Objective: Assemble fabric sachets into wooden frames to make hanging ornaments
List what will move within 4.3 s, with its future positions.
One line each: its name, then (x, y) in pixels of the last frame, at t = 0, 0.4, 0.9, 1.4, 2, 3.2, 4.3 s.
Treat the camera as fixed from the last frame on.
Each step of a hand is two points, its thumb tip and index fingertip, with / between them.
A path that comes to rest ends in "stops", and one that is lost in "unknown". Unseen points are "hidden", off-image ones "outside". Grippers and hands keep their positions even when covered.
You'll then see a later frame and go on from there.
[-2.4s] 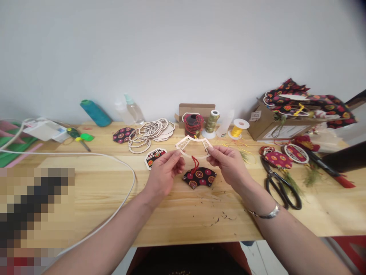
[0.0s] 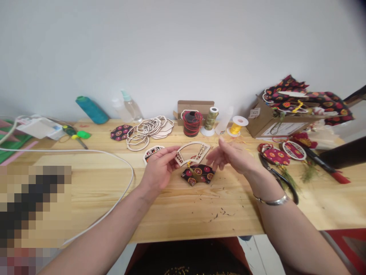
fan-shaped wooden frame with red cord loop and green sprig: (193, 154) (194, 155) (196, 152) (194, 178) (196, 172) (195, 172) (192, 172)
left hand: (180, 152)/(181, 148) (185, 151)/(184, 149) (185, 152)/(184, 152) (189, 155)/(187, 157) (193, 162)/(185, 161) (191, 159)/(190, 157) (192, 159)/(187, 155)
right hand: (215, 141)/(208, 160) (201, 155)/(196, 155) (201, 154)/(202, 156) (203, 152)/(202, 156) (198, 155)/(198, 158) (196, 157)/(195, 158) (195, 158)/(194, 160)

